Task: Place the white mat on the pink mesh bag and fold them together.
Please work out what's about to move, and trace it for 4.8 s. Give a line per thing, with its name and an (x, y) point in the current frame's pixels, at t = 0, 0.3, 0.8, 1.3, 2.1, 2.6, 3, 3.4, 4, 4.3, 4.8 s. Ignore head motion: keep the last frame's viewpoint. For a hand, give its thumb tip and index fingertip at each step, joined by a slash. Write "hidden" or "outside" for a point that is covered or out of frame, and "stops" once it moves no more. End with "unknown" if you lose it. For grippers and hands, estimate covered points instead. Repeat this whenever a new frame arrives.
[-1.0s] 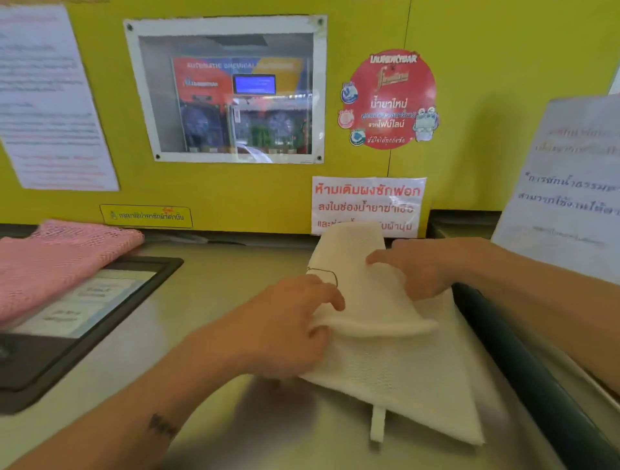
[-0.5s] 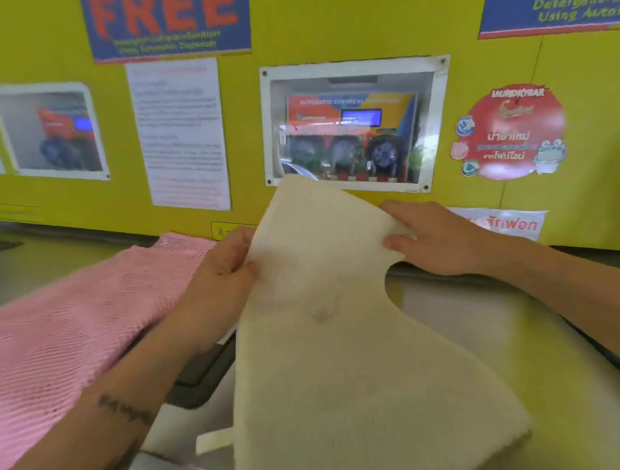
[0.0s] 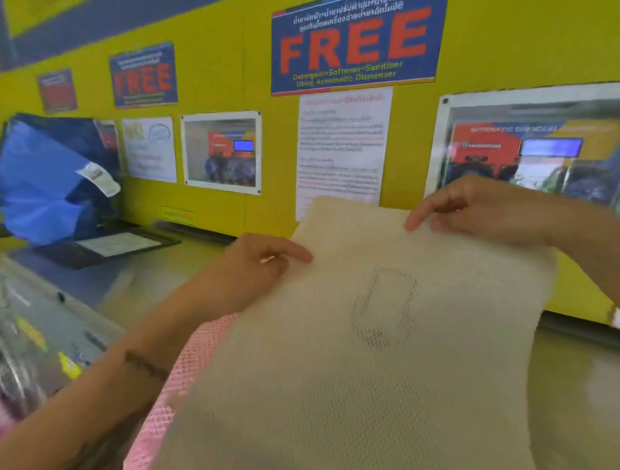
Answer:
white mat: (368, 359) (256, 343) (244, 378) (209, 385) (229, 353) (230, 348) (336, 301) (356, 221) (354, 265) (352, 290) (350, 326)
pink mesh bag: (186, 378) (186, 378) (186, 378) (186, 378) (186, 378) (199, 458) (212, 327) (279, 287) (292, 306) (278, 306) (275, 310)
left hand: (278, 254)/(307, 257) (223, 232)/(246, 236) (239, 295)/(243, 287) (169, 346)/(189, 326) (205, 451)/(170, 378) (145, 447)/(168, 383) (136, 280)/(136, 284) (240, 218)/(248, 205) (274, 301)/(268, 280) (232, 277)/(239, 267) (239, 299)/(229, 276)
right hand: (421, 225)/(399, 228) (348, 228)/(326, 233) (289, 319)/(290, 300) (228, 349)/(215, 316) (239, 458)/(213, 408) (249, 445)/(213, 411) (287, 313)/(266, 308) (325, 244)/(326, 230) (314, 271)/(319, 274) (314, 288)/(315, 250) (315, 303)/(314, 263)

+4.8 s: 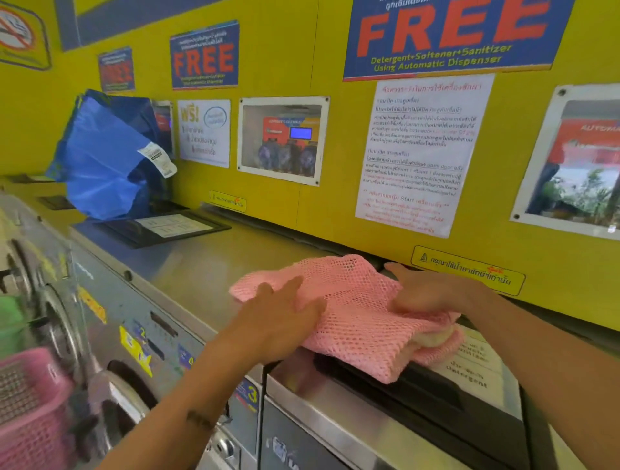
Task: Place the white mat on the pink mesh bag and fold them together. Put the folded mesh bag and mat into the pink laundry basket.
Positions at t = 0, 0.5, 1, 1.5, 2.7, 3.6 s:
white mat: (433, 339) (359, 351) (346, 356) (341, 395) hidden outside
pink mesh bag: (349, 312) (356, 309) (344, 311) (333, 336) hidden outside
left hand: (321, 298)/(302, 272) (313, 288)/(298, 264) (299, 291)/(306, 247) (278, 301)/(283, 262) outside outside
right hand: (392, 309)/(385, 264) (386, 290)/(403, 246) (382, 315)/(367, 278) (384, 318)/(369, 269) outside outside

